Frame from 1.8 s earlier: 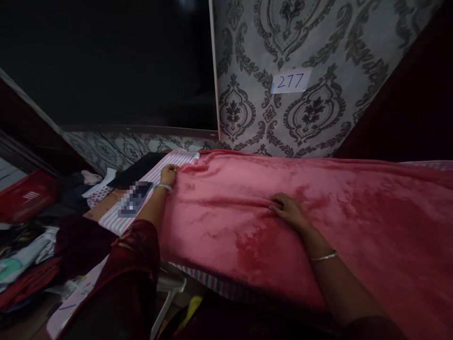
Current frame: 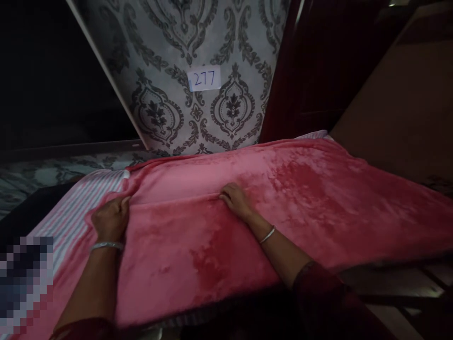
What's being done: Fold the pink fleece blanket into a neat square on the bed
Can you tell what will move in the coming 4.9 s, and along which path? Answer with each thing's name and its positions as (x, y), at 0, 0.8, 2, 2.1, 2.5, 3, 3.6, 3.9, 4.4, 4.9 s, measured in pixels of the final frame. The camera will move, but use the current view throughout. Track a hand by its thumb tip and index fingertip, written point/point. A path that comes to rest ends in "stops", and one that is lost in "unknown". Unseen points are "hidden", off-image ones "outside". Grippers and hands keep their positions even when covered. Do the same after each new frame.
pink fleece blanket: (248, 215) (237, 219) (251, 220) (250, 219) (260, 222) (271, 230) (282, 243) (275, 192) (266, 186) (248, 207)
left hand: (127, 199)/(125, 207) (120, 194)/(116, 200) (136, 200)/(136, 207) (135, 205)/(137, 211) (115, 219)/(118, 219) (80, 214)/(86, 211) (14, 207)/outside unknown
right hand: (218, 195)/(218, 197) (258, 193)/(257, 184) (260, 186)/(256, 189) (258, 187)/(255, 192) (262, 192)/(258, 194) (272, 188)/(270, 189) (307, 168)/(305, 167) (427, 81)/(421, 73) unknown

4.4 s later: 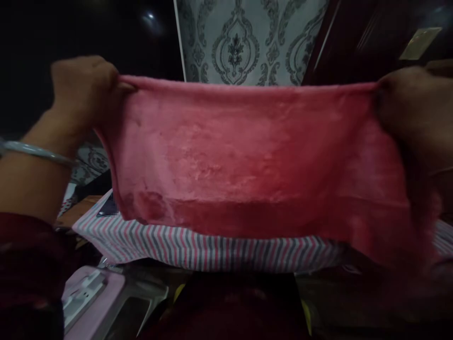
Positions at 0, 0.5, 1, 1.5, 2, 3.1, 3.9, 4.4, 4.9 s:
pink fleece blanket: (269, 165) (258, 192) (249, 190) (253, 195) (252, 182) (262, 183) (260, 184) (259, 177) (253, 192)
left hand: (133, 86)/(112, 87) (170, 152)/(171, 153) (181, 155)/(180, 157) (176, 167)/(172, 167) (167, 187)/(162, 189) (166, 193)/(163, 193) (169, 195)/(160, 195) (165, 182)/(160, 184) (144, 200)/(141, 199)

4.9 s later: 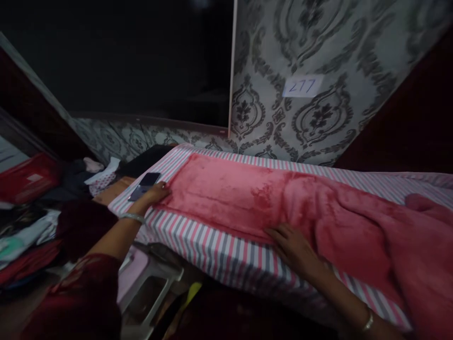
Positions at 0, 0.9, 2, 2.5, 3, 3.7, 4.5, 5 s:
pink fleece blanket: (301, 212) (289, 210) (274, 214) (257, 206) (285, 202) (299, 200) (262, 194) (276, 199)
left hand: (172, 192)/(168, 190) (166, 195)/(164, 199) (190, 160)/(185, 164) unknown
right hand: (275, 243)/(264, 233) (279, 248)/(269, 246) (354, 200)/(357, 192) (441, 223)/(442, 216) outside outside (296, 210)/(283, 203) (389, 288)/(388, 269)

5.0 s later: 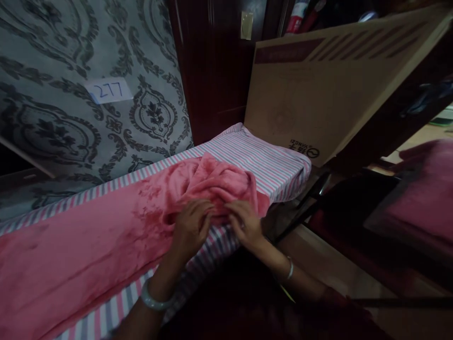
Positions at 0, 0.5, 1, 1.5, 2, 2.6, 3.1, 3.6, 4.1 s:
pink fleece blanket: (134, 227) (147, 226) (150, 219) (141, 222) (143, 222) (140, 224) (136, 219) (130, 229) (132, 235)
left hand: (211, 213)/(216, 208) (234, 198)/(232, 191) (215, 177)/(216, 180) (194, 157)/(193, 160) (201, 173)/(201, 177) (193, 177)/(196, 176) (190, 177)/(195, 176) (234, 170)/(235, 170) (239, 176)/(241, 175)
right hand: (229, 215)/(223, 206) (251, 185)/(246, 176) (258, 217)/(263, 198) (252, 176)/(254, 179) (261, 181)/(256, 184) (255, 186)/(253, 182) (247, 181)/(249, 176) (241, 180)/(234, 170) (242, 178)/(236, 159)

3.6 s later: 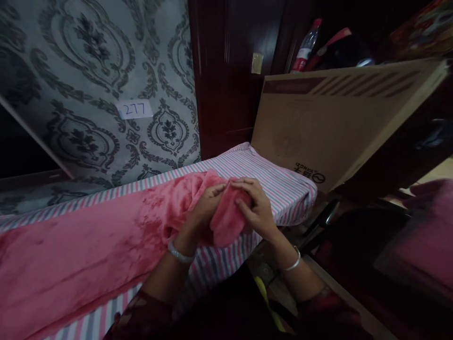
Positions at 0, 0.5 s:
right hand: (240, 200)/(233, 190) (242, 198)/(238, 178)

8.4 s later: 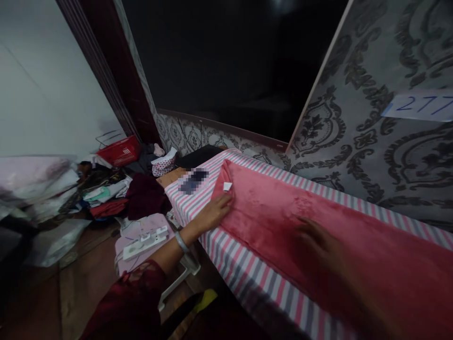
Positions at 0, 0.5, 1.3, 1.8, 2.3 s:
pink fleece blanket: (319, 241) (294, 224) (294, 224) (309, 233) (289, 217)
left hand: (227, 212)/(233, 213) (194, 193)/(184, 179) (187, 186)/(179, 175) (219, 204)/(223, 193) (192, 196)/(187, 189)

